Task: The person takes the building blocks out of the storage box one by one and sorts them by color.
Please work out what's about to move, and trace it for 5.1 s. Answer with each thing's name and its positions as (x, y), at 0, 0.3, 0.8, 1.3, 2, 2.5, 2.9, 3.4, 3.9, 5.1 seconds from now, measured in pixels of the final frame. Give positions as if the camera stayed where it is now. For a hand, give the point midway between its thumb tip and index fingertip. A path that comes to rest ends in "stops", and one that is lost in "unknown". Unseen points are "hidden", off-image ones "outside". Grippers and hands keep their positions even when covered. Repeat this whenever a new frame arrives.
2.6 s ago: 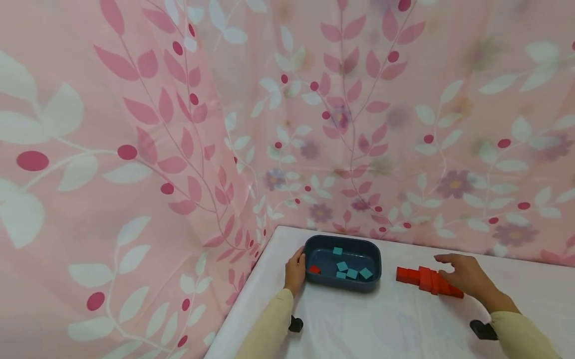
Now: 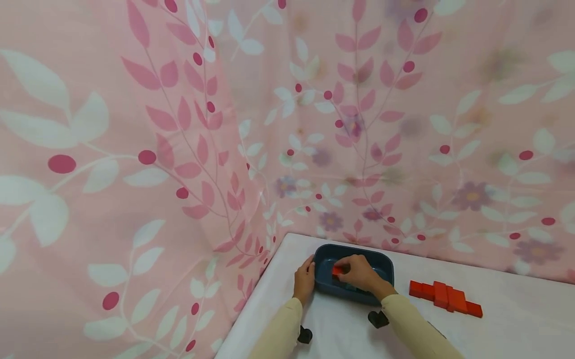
red cube block: (338, 270) (361, 271) (428, 277) (488, 297) (491, 314) stops
teal cube block: (377, 286) (377, 286) (377, 286) (377, 286) (377, 286) (377, 286) (377, 286) (377, 286) hidden (401, 278)
right hand: (334, 273) (358, 273) (427, 281) (488, 300) (486, 316) (483, 309) (430, 271) (374, 281) (373, 287) (396, 283)

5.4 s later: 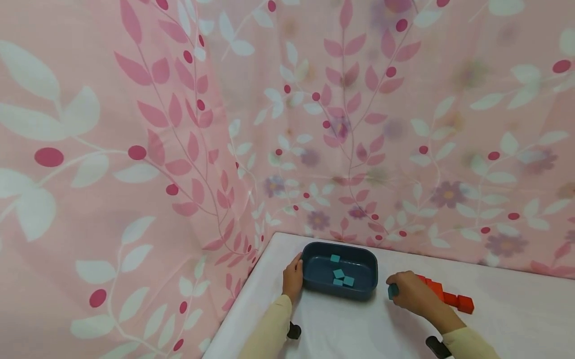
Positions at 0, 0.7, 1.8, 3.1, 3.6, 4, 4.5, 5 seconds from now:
teal cube block: (393, 291) (401, 313) (402, 329) hidden (406, 335) stops
teal cube block: (349, 281) (349, 281) (349, 281) (349, 280) (348, 272) (365, 271) (407, 294) (426, 327)
right hand: (388, 296) (396, 320) (393, 336) (349, 284) (347, 277) (363, 273) (404, 296) (425, 331)

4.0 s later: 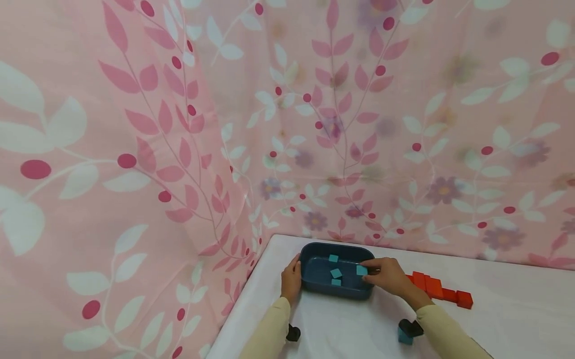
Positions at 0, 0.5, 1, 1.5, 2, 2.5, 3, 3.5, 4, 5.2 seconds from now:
teal cube block: (362, 270) (405, 292) (425, 324) (421, 338) stops
teal cube block: (336, 273) (336, 273) (336, 273) (336, 273) (336, 273) (336, 273) (336, 273) (336, 272) (337, 273) (402, 288)
right hand: (361, 273) (402, 295) (424, 329) (420, 342) (414, 341) (371, 279) (333, 270) (335, 276) (335, 275) (398, 292)

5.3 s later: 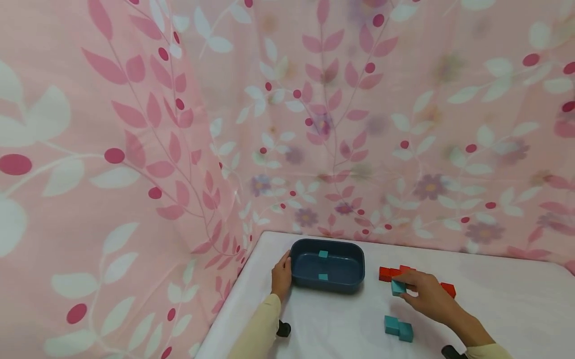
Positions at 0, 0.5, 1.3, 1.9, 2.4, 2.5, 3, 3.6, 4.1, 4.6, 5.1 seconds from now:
teal cube block: (398, 287) (425, 321) (418, 331) (418, 327) (416, 334) stops
right hand: (395, 291) (421, 325) (407, 335) (402, 330) (380, 300) (369, 287) (332, 252) (327, 252) (322, 257) (319, 264) (320, 266)

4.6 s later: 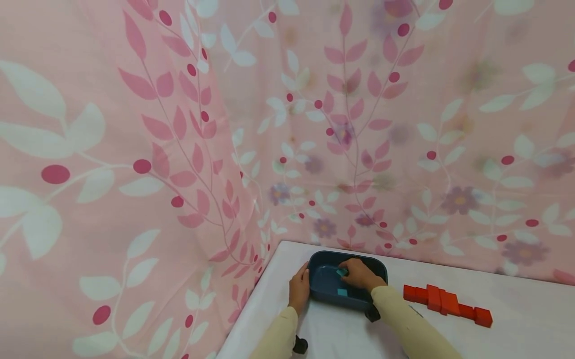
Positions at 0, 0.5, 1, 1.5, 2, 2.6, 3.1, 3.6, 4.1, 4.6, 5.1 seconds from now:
teal cube block: (341, 272) (344, 276) (360, 271) (412, 290) (465, 350) outside stops
right hand: (339, 277) (339, 278) (356, 274) (407, 295) (453, 352) outside (446, 351) (389, 285) (348, 277) (341, 290) (340, 294)

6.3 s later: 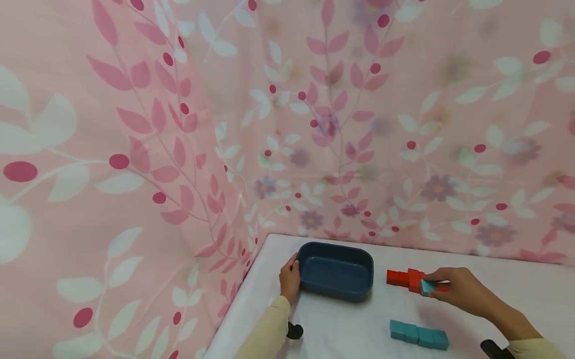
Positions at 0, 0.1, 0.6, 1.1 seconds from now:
teal cube block: (428, 287) (438, 294) (457, 334) (453, 338)
right hand: (425, 292) (435, 300) (452, 338) (447, 342)

